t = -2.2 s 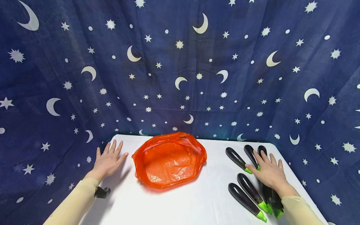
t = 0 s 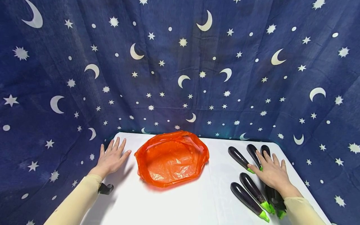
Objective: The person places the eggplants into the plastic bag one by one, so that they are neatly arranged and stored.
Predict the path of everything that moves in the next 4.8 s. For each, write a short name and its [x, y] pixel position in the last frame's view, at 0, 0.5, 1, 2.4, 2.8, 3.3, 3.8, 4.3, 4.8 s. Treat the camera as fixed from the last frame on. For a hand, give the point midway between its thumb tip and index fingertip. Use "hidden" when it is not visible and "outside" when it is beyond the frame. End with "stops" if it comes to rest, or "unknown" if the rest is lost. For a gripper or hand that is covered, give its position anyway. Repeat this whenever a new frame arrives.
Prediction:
dark purple eggplant with green stem: [280, 202] [280, 202] [280, 202] [280, 202] [280, 202] [283, 196] [286, 194] [287, 194] [290, 194]
left hand: [128, 146] [128, 142] [129, 138] [146, 146] stops
right hand: [256, 159] [259, 157] [271, 157] [290, 188] [290, 193] [288, 192] [290, 191] stops

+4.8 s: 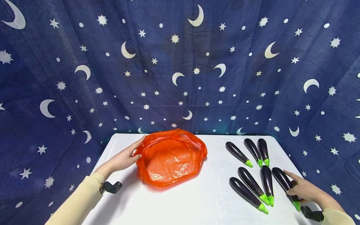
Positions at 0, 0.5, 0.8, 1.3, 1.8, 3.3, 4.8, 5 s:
dark purple eggplant with green stem: [286, 187] [287, 187] [286, 187] [287, 188] [287, 184] [197, 154] [152, 159] [151, 161]
right hand: [289, 185] [288, 184] [288, 184] [287, 184] [289, 179] [200, 151] [152, 156] [151, 157]

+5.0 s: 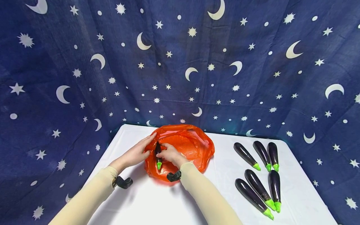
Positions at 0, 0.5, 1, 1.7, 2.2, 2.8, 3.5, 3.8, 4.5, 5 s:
right hand: [158, 151] [155, 154] [155, 157] [177, 159] [225, 154] [274, 152] [283, 169] [284, 175] [282, 182] [281, 182]

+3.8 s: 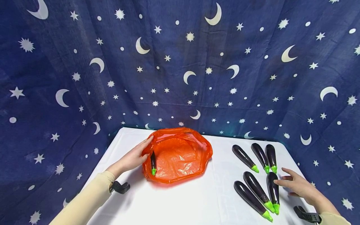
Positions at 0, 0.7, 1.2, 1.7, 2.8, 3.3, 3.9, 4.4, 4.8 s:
right hand: [282, 177] [280, 183] [279, 184] [278, 184] [279, 186] stops

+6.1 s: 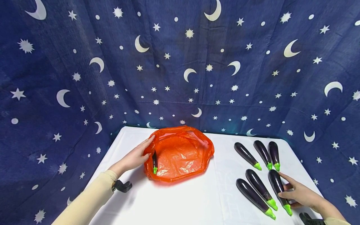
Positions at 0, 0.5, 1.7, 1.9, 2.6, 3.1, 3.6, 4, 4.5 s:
dark purple eggplant with green stem: [280, 191] [280, 191] [252, 159] [242, 155] [215, 152] [197, 154] [180, 153] [168, 153] [161, 154]
right hand: [280, 184] [281, 184] [258, 155] [248, 151] [220, 148] [200, 151] [182, 149] [169, 149] [160, 150]

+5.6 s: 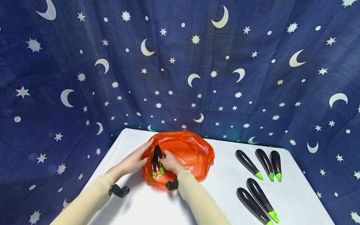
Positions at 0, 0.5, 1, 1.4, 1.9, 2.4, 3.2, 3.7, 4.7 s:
right hand: [160, 156] [160, 157] [164, 157] [170, 157] [186, 158] [206, 156] [234, 159] [249, 161] [264, 183]

